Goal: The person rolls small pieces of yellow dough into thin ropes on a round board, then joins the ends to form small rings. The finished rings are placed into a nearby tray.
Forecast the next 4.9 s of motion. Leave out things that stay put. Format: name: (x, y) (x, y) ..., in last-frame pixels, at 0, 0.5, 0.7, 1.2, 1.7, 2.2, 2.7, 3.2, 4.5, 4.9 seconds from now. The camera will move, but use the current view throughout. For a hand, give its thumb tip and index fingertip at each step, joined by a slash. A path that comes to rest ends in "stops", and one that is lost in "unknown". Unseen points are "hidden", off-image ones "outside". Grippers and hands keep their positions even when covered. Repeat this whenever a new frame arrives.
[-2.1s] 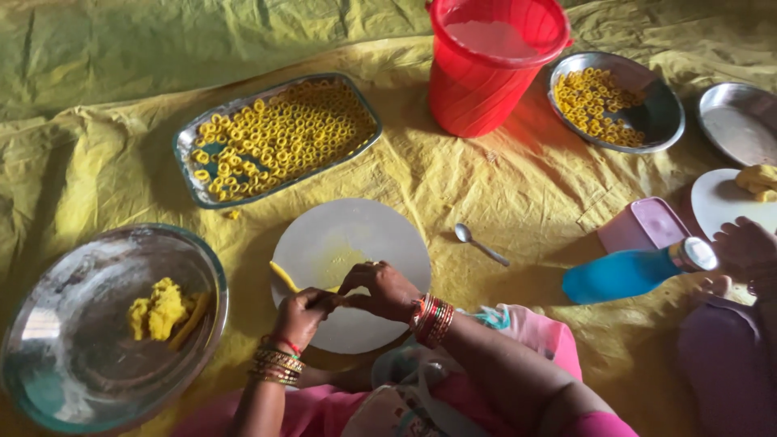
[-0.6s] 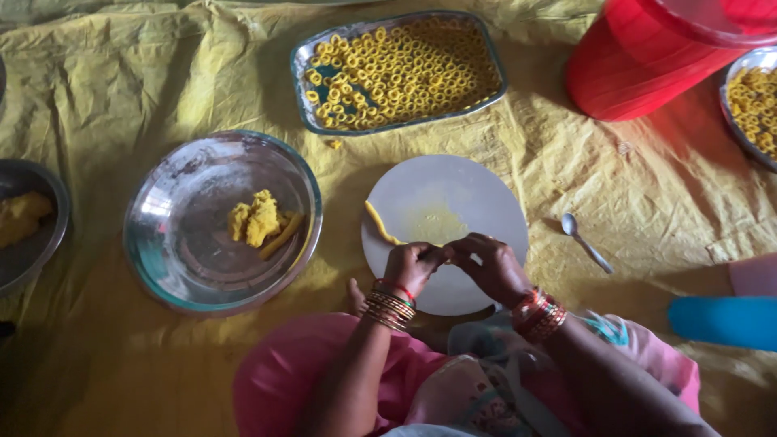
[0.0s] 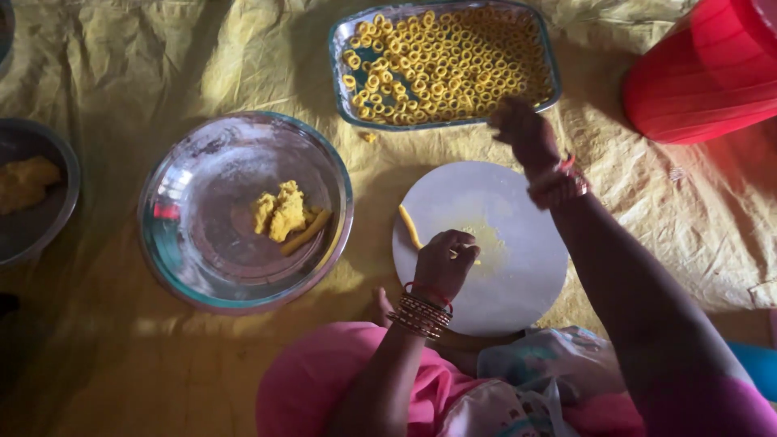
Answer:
thick yellow dough rope: (416, 242) (416, 242) (466, 274) (486, 272) (486, 272) (481, 262) (489, 267) (555, 284) (464, 260) (453, 266)
left hand: (475, 247)/(470, 240) (452, 232)/(455, 222) (450, 236)/(456, 227) (456, 249)/(461, 225) (448, 226)/(445, 216) (455, 233)/(448, 225) (476, 275)/(476, 250) (494, 263)/(486, 255) (463, 268)/(471, 256) (466, 279)/(467, 276)
right hand: (514, 113)/(505, 103) (477, 270)/(474, 248) (476, 270)/(475, 258) (479, 266)/(473, 240) (441, 298)/(438, 279) (492, 249)/(491, 246) (493, 264)/(492, 257) (511, 261)/(500, 245) (513, 246)/(517, 239) (512, 253)/(503, 246)

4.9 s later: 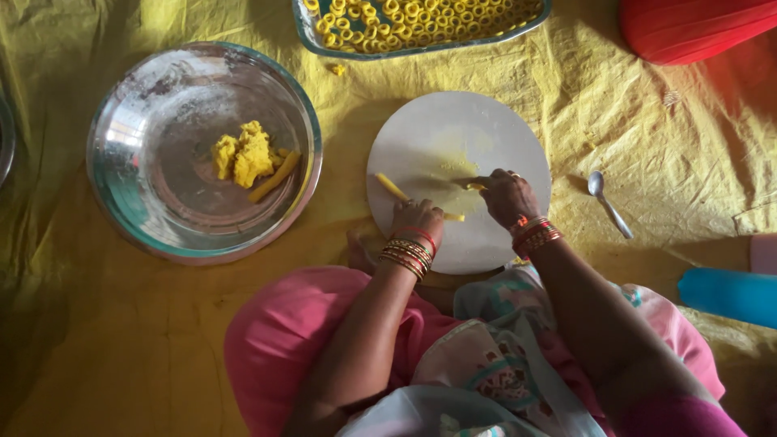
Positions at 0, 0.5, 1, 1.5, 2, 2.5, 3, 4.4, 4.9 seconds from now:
thick yellow dough rope: (415, 206) (404, 195) (400, 180) stops
left hand: (434, 220)/(436, 216) (438, 220)/(436, 221) (439, 226)/(442, 225) (442, 233)/(435, 222) (444, 235)/(437, 227) (443, 234)/(436, 227) (443, 235)/(436, 227) (448, 234)/(441, 226) (449, 222)/(445, 211)
right hand: (483, 191)/(474, 184) (462, 151)/(473, 117) (439, 167)/(445, 126) (443, 170)/(452, 125) (450, 174)/(456, 130) (461, 146)/(482, 102) (453, 164)/(460, 121) (444, 187)/(439, 140) (451, 173)/(458, 130)

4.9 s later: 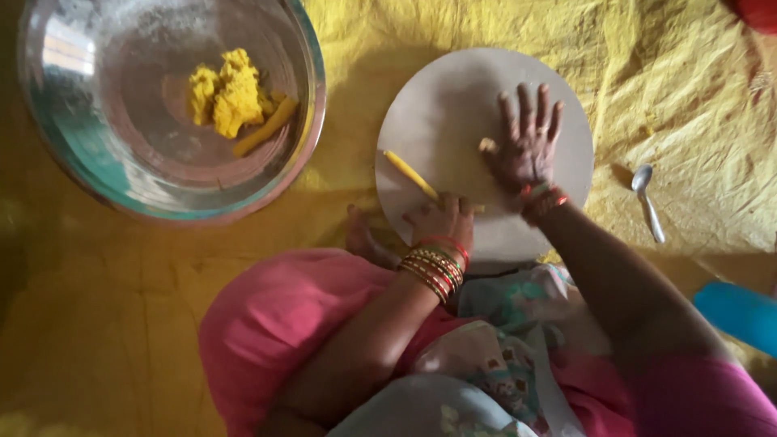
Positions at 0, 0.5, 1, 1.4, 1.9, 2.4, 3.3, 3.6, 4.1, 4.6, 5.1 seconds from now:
left hand: (465, 221)/(460, 202) (464, 231)/(459, 218) (459, 232)/(454, 218) (461, 234)/(455, 220) (462, 231)/(455, 217) (462, 231)/(456, 215) (464, 232)/(458, 215) (464, 229)/(458, 213) (463, 229)/(456, 215) stops
right hand: (476, 159)/(497, 108) (466, 172)/(474, 116) (498, 121)/(529, 69) (475, 171)/(487, 116) (512, 115)/(540, 59) (465, 150)/(483, 91) (496, 146)/(501, 101) (494, 142)/(514, 91) (498, 126)/(521, 72) (490, 132)/(506, 79) (476, 130)/(490, 76)

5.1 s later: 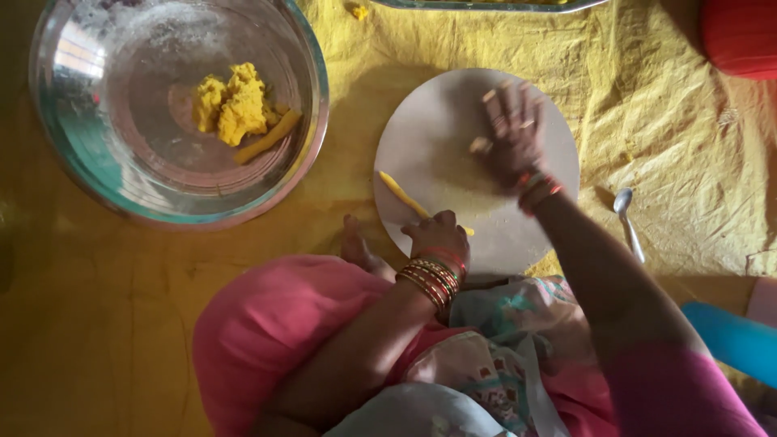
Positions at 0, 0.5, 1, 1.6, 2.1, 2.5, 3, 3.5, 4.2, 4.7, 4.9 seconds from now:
thick yellow dough rope: (421, 211) (421, 211) (421, 211) (421, 211) (421, 211) (421, 211) (422, 210) (484, 241) stops
small thin piece of yellow dough: hidden hidden (509, 151) hidden hidden hidden (493, 154) (500, 233) (487, 219) (502, 238) (499, 234)
left hand: (457, 244)/(449, 230) (457, 243)/(449, 230) (460, 245)/(449, 232) (458, 248)/(449, 231) (455, 247)/(447, 229) (456, 239)/(448, 227) (461, 226)/(458, 224) (498, 235)/(493, 222) (453, 194)/(454, 185) (488, 253)/(493, 244) (486, 243)/(490, 238)
right hand: (473, 146)/(488, 97) (494, 138)/(513, 87) (507, 142)/(538, 89) (470, 154)/(488, 97) (464, 125)/(488, 68) (456, 143)/(468, 97) (512, 168)/(515, 162) (517, 239)/(510, 235) (525, 255)/(509, 253) (516, 243)/(512, 226) (515, 250)/(514, 236)

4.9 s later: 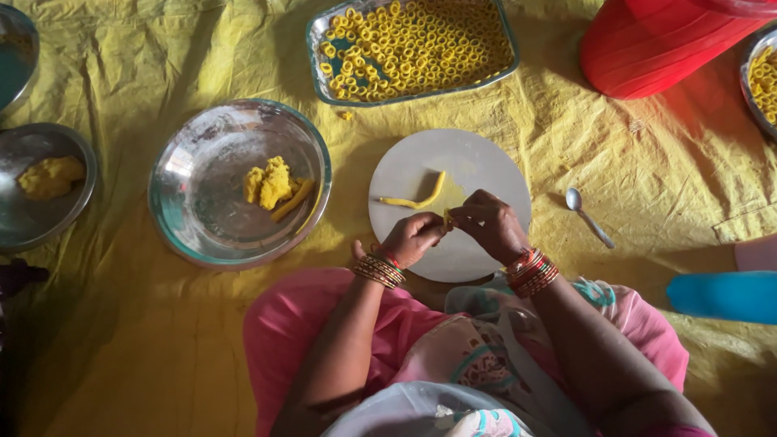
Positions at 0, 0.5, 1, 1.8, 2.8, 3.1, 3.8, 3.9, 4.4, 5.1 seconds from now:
small thin piece of yellow dough: (447, 218) (449, 217) (447, 215) (468, 211) (457, 212) (455, 219) stops
left hand: (444, 230)/(448, 230) (441, 224)/(446, 216) (438, 220)/(444, 215) (422, 207)/(430, 203) (431, 209)/(434, 205) (446, 217)/(447, 213) (442, 212)/(441, 214) (441, 211)/(442, 215) (445, 214)/(447, 222) (445, 218)/(444, 221)
right hand: (457, 222)/(452, 212) (455, 222)/(456, 211) (451, 220)/(452, 207) (469, 207)/(461, 213) (472, 206)/(457, 210) (460, 218)/(452, 220) (458, 216)/(456, 205) (458, 213)/(455, 205) (454, 219)/(449, 209) (450, 224)/(448, 216)

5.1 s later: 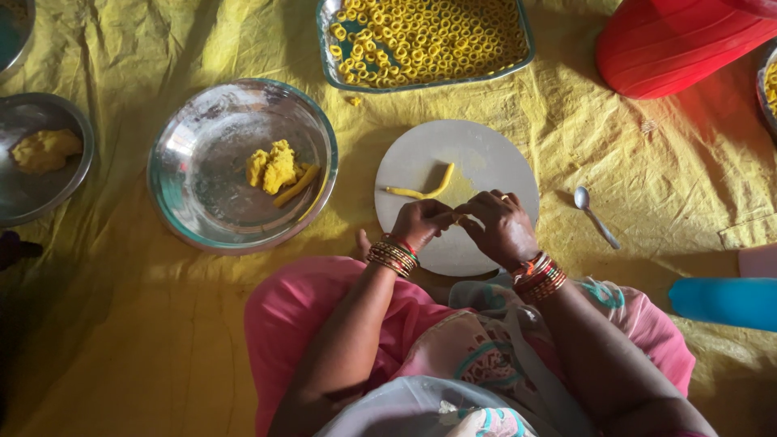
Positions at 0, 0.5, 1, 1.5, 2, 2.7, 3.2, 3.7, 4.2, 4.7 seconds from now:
right hand: (460, 220)/(458, 212) (463, 221)/(466, 213) (467, 217)/(467, 218) (466, 221)/(466, 219) (466, 221)/(463, 226) (467, 216)/(464, 220) (467, 212)/(467, 215) (478, 201)/(463, 217) (484, 197)/(467, 210) (468, 213)/(466, 214)

